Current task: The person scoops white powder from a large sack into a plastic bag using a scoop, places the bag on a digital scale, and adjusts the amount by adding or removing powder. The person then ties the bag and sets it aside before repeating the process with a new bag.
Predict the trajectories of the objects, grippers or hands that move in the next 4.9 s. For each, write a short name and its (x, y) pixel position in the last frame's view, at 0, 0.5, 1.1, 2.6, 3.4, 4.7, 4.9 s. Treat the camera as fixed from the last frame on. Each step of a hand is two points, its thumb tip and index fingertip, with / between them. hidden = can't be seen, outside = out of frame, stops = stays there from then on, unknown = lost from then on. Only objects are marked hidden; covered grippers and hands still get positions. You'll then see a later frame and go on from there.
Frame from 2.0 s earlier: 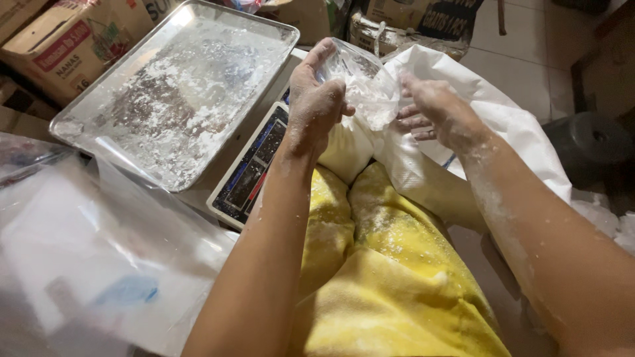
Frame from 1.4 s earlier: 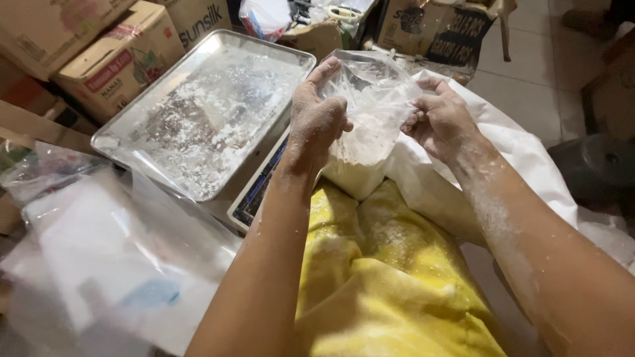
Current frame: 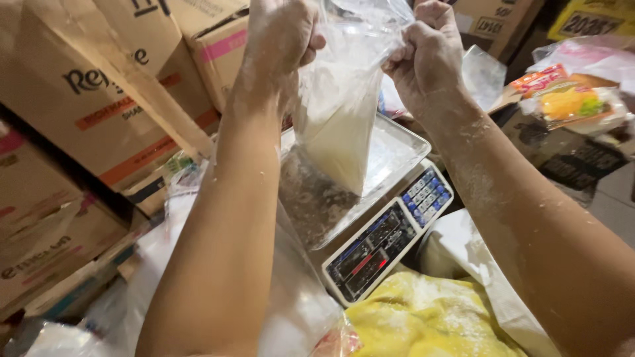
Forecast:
clear plastic bag of white powder: (339, 104) (324, 127) (327, 127) (331, 116) stops
large white sack: (481, 273) (481, 273) (481, 273) (481, 273) (481, 273) (586, 210) (591, 209)
left hand: (310, 9)/(312, 8) (265, 56)/(260, 41) (269, 105)/(292, 96) (319, 167)/(313, 161) (543, 309)/(575, 283) (521, 350)/(535, 343) (536, 347)/(545, 339)
right hand: (406, 32)/(422, 9) (386, 50)/(390, 63) (388, 99)/(369, 105) (393, 137)/(393, 132) (551, 256)/(548, 252) (516, 311)/(522, 307) (526, 296)/(536, 290)

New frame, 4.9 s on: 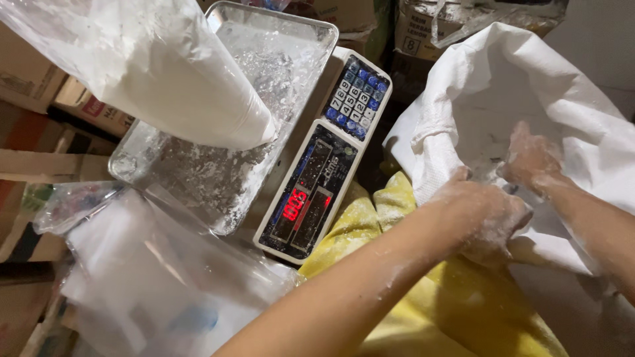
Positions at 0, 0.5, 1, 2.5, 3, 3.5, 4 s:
large white sack: (511, 144) (537, 146) (579, 177) (555, 309) (519, 318) (525, 192) (524, 222)
blue plastic scoop: hidden (516, 153) (515, 119) (552, 79) hidden hidden hidden
left hand: (503, 252)/(515, 233) (513, 122)/(506, 126) (522, 86)/(522, 88) (483, 117)/(494, 92) (469, 110)/(457, 97) (532, 128)/(524, 113) (481, 87)/(475, 50)
right hand: (501, 162)/(511, 150) (534, 171)/(560, 154) (576, 154)/(594, 150) (627, 110)/(606, 126) (529, 163)/(529, 153) outside (556, 83)/(564, 103)

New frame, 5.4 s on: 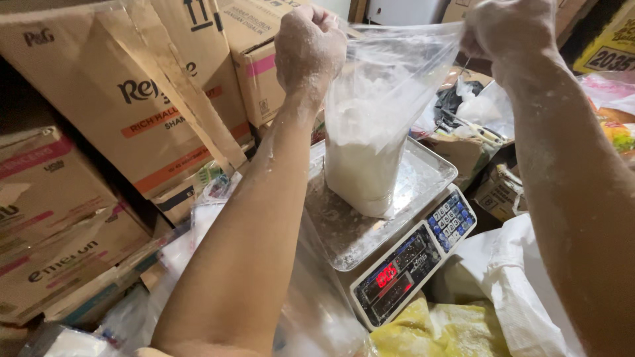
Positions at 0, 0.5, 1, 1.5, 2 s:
clear plastic bag of white powder: (369, 129) (368, 126) (377, 121) (373, 128) (378, 142)
left hand: (328, 19)/(330, 31) (374, 70)/(333, 43) (373, 19)/(379, 31) (377, 78)/(363, 53) (394, 79)/(394, 83)
right hand: (470, 17)/(476, 11) (412, 80)/(406, 51) (421, 22)/(415, 29) (475, 21)/(459, 28) (372, 131)/(370, 107)

